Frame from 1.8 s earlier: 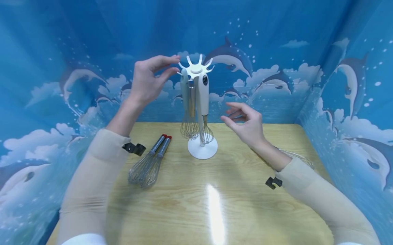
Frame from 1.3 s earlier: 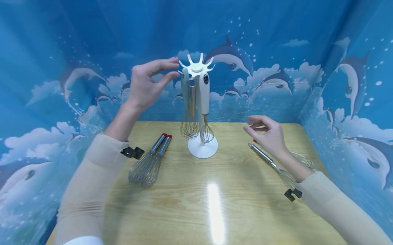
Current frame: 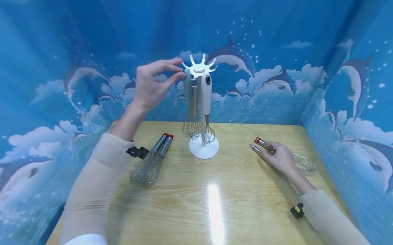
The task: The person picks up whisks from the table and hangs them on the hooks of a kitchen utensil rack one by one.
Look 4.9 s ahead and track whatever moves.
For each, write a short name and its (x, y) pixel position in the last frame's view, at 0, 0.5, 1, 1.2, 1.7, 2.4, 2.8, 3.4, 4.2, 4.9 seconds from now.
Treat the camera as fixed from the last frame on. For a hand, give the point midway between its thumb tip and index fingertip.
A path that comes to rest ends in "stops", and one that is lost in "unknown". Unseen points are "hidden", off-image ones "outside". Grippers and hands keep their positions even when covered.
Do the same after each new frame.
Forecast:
steel whisk with hanging loop: (275, 167) (275, 167) (275, 167) (275, 167) (274, 167) (269, 163) (267, 158) (262, 153) (251, 142) (241, 127)
right hand: (262, 148) (262, 151) (260, 152) (260, 152) (258, 153) (254, 147) (252, 142) (249, 134) (245, 121) (238, 106)

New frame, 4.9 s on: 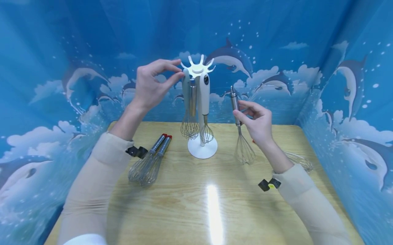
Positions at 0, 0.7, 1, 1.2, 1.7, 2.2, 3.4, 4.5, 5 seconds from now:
steel whisk with hanging loop: (239, 127) (229, 115) (227, 112) (225, 109) (223, 110) (221, 114) (213, 120) (209, 119) (207, 117)
right hand: (236, 106) (227, 93) (224, 90) (222, 87) (219, 87) (215, 91) (211, 98) (210, 101) (216, 105)

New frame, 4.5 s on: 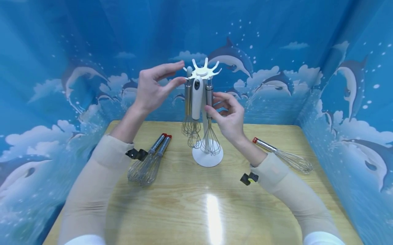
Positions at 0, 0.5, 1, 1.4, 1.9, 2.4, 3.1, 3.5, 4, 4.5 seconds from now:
right hand: (210, 101) (216, 105) (231, 113) (245, 119) (254, 128) (261, 134) (262, 140) stops

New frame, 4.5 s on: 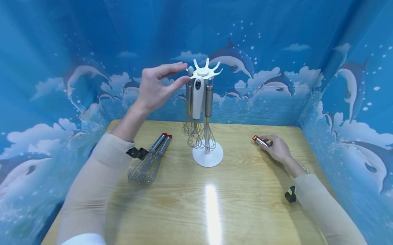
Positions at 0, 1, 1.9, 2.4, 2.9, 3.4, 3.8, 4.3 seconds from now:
red-capped steel whisk: (279, 155) (264, 146) (249, 138) (244, 128) (238, 115) (237, 108) (239, 108) (234, 109)
right hand: (260, 142) (249, 127) (238, 115) (233, 105) (230, 90) (230, 80) (230, 80) (225, 83)

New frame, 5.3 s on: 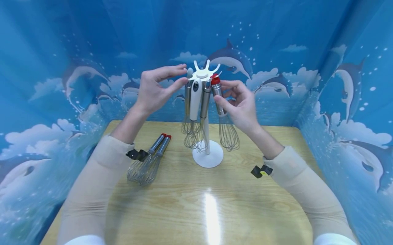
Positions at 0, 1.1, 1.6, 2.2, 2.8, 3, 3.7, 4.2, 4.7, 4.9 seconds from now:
red-capped steel whisk: (223, 114) (216, 117) (206, 115) (206, 114) (206, 114) (206, 114) (195, 110) stops
left hand: (186, 76) (194, 70) (193, 67) (186, 68) (193, 73) (194, 72) (189, 68) (187, 71) stops
right hand: (218, 90) (215, 95) (207, 94) (207, 94) (208, 95) (207, 94) (199, 92) (205, 92) (216, 84) (216, 85)

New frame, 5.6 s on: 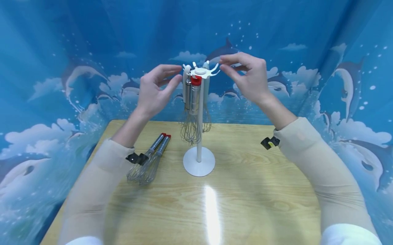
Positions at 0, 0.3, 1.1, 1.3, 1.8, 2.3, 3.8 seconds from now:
left hand: (181, 73) (172, 85) (165, 127) (161, 133) (150, 138) (150, 143) (151, 144)

